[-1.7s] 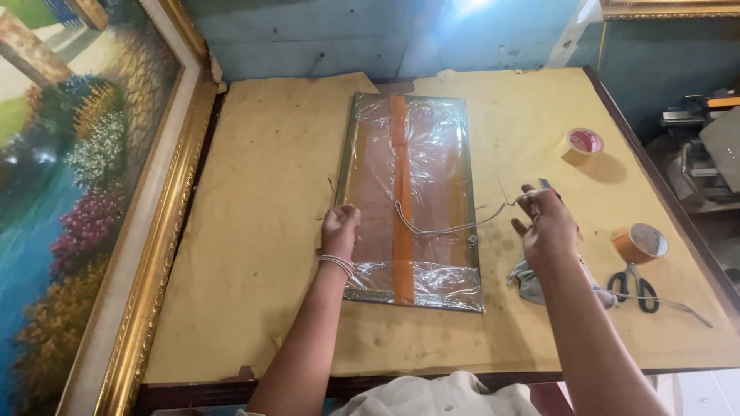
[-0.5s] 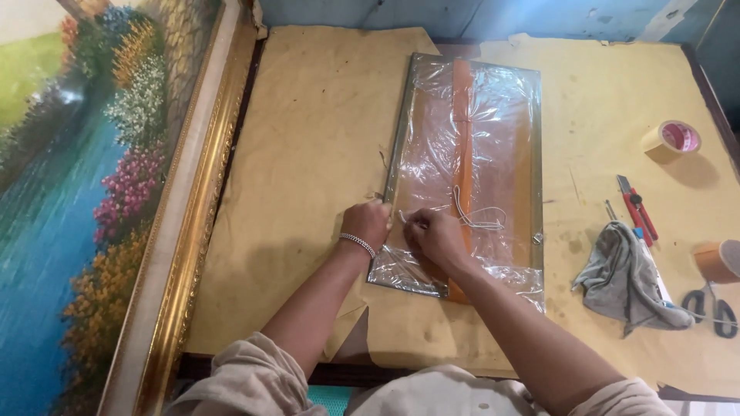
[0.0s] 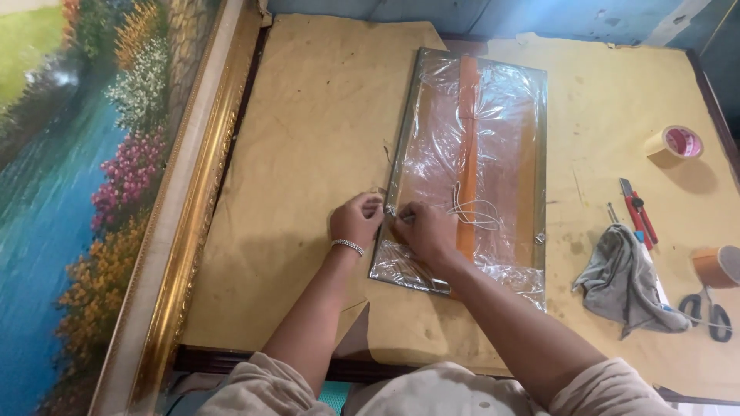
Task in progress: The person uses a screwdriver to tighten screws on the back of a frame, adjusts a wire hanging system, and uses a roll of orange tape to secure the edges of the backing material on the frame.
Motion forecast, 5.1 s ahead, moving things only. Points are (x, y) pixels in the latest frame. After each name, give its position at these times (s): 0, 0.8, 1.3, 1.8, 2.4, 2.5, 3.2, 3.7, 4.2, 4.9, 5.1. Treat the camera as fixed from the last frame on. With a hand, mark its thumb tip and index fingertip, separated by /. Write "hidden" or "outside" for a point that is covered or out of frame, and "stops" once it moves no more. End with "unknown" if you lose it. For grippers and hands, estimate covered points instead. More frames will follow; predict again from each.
white hanging cord: (465, 213) (461, 211) (404, 210) (438, 217) (465, 200) (469, 203) (477, 198) (472, 201) (463, 147) (519, 198) (514, 234)
left hand: (381, 211)/(380, 200) (377, 207)/(380, 207) (352, 146)/(349, 141) (435, 184)/(423, 173) (454, 196)/(459, 187) (457, 194)/(461, 187) (475, 201)/(478, 193) (469, 200)/(472, 192) (438, 162)/(451, 187) (414, 221)/(408, 226) (435, 210)/(427, 216)
right hand: (394, 219)/(399, 217) (391, 212)/(394, 210) (463, 208)/(464, 212) (480, 207)/(476, 199) (507, 177)/(502, 187) (504, 175)/(497, 185) (480, 194)/(473, 196) (476, 194)/(468, 198) (544, 96)/(533, 104) (703, 160)/(687, 153) (670, 194)/(652, 209)

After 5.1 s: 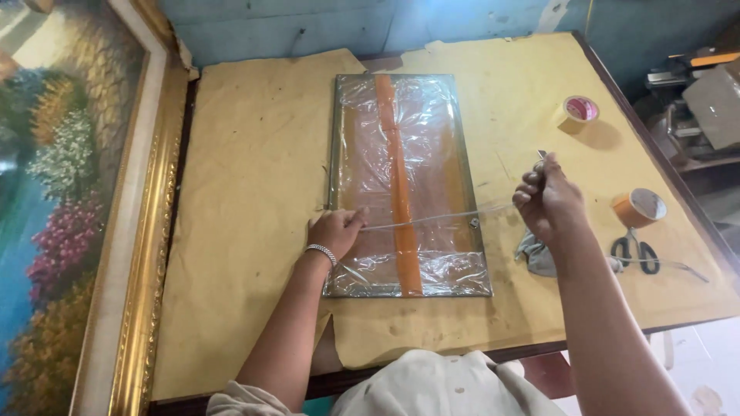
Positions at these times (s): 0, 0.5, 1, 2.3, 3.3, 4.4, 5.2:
white hanging cord: (439, 217) (387, 240) (370, 238) (373, 237) (362, 232) (431, 241) (371, 219)
left hand: (368, 212)/(366, 220) (471, 224)/(474, 221) (473, 222)/(473, 222) (469, 221)/(471, 216) (471, 215)/(478, 214) (472, 213)/(475, 215) (481, 192)/(484, 210)
right hand: (551, 154)/(539, 169) (510, 235)/(506, 226) (492, 234)/(489, 228) (473, 219)/(483, 218) (481, 225)/(478, 217) (478, 218)/(491, 214) (516, 187)/(502, 186)

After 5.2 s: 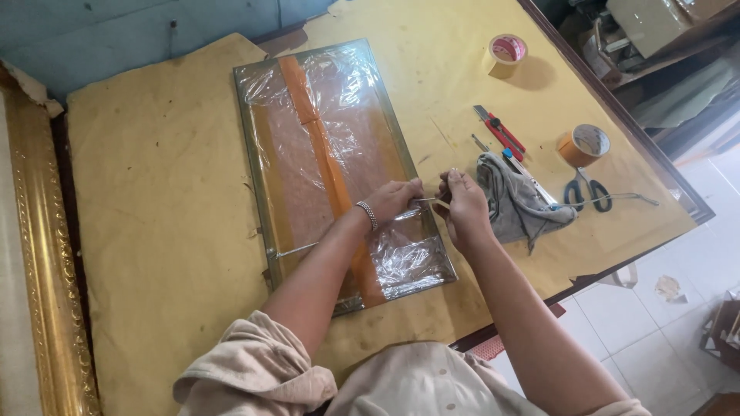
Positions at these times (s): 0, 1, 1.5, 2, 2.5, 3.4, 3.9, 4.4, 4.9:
white hanging cord: (310, 246) (321, 243) (333, 240) (324, 242) (327, 241) (343, 237) (343, 239) (343, 245) (328, 270)
left hand: (422, 183)/(430, 199) (427, 213)/(424, 206) (424, 208)/(424, 206) (416, 199)/(423, 191) (415, 208)/(422, 208) (420, 201)/(420, 172) (428, 208)/(423, 192) (417, 214)/(395, 199) (413, 301)/(382, 256)
right hand: (455, 175)/(440, 176) (445, 204)/(447, 210) (430, 224)/(437, 229) (425, 215)/(431, 219) (424, 216)/(432, 219) (436, 203)/(440, 203) (437, 206)/(442, 199) (417, 236)/(424, 203) (422, 228)/(414, 225)

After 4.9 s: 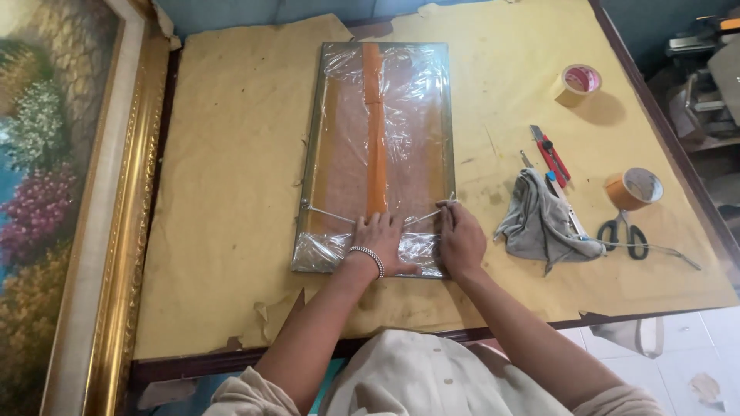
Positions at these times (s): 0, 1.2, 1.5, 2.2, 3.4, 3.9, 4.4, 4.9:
white hanging cord: (350, 221) (365, 210) (368, 203) (379, 215) stops
left hand: (416, 269)/(400, 224) (430, 211)/(425, 205) (430, 200)/(430, 196) (439, 206)/(439, 203) (439, 204)/(439, 200) (442, 206)/(442, 196) (448, 205)/(444, 202) (445, 204)/(438, 214)
right hand: (443, 208)/(437, 205) (446, 198)/(443, 190) (438, 203)/(433, 197) (453, 210)/(441, 192) (443, 209)/(454, 190) (454, 209)/(457, 202) (454, 206)/(461, 210) (463, 201)/(472, 206)

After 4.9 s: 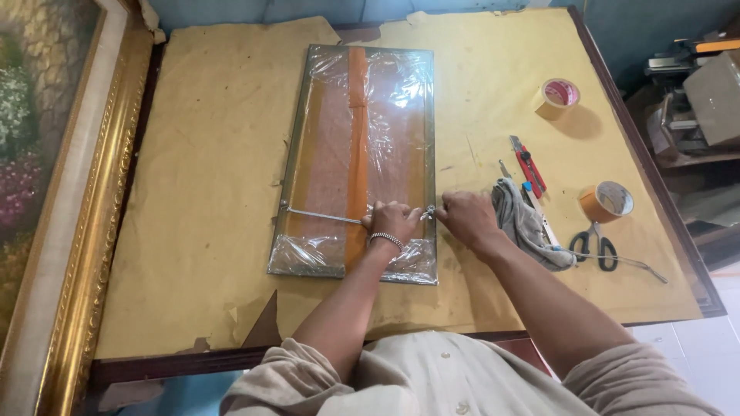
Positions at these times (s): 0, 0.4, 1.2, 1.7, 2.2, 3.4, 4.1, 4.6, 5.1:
white hanging cord: (353, 221) (364, 217) (387, 197) stops
orange tape roll: (606, 202) (606, 202) (481, 194) (425, 177) (438, 168) (436, 184) (429, 173) (410, 179) (457, 182)
left hand: (420, 210)/(414, 221) (424, 219)/(413, 216) (485, 218)/(476, 186) (444, 201)/(432, 178) (452, 195)/(440, 174) (451, 208)/(448, 178) (443, 197)/(439, 172) (427, 198)/(420, 173) (461, 215)/(458, 184)
right hand: (438, 208)/(447, 214) (473, 188)/(477, 194) (507, 181)/(490, 163) (453, 179)/(456, 143) (461, 179)/(468, 146) (460, 182)/(468, 167) (457, 176)/(461, 154) (469, 166)/(484, 158) (447, 191)/(454, 149)

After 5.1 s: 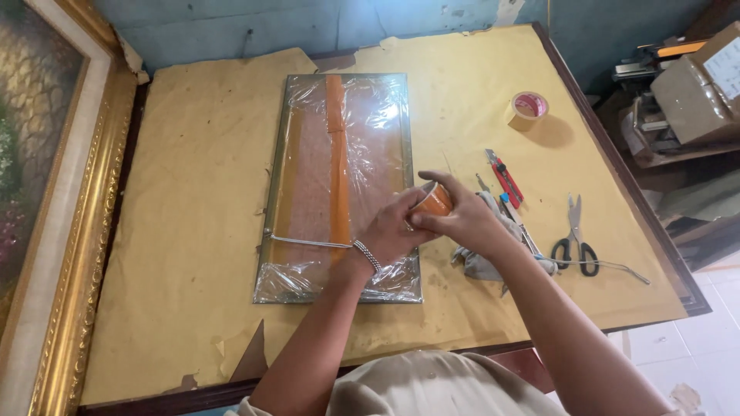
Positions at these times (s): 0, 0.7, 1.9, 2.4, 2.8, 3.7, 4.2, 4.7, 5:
white hanging cord: (336, 245) (336, 245) (325, 235) (335, 237) stops
orange tape roll: (431, 205) (550, 207) stops
left hand: (435, 237)/(430, 208) (420, 244)/(412, 205) (384, 234)/(381, 232) (394, 239)/(389, 234) (406, 235)/(399, 234) (402, 228)/(405, 232) (401, 230)/(397, 233) (409, 233)/(412, 228) (409, 228)/(409, 224)
right hand: (418, 217)/(422, 175) (473, 206)/(476, 195) (397, 238)/(392, 231) (399, 233)/(392, 231) (404, 233)/(396, 227) (404, 234)/(412, 208) (415, 227)/(430, 212) (410, 225)/(424, 214) (411, 232)/(409, 224)

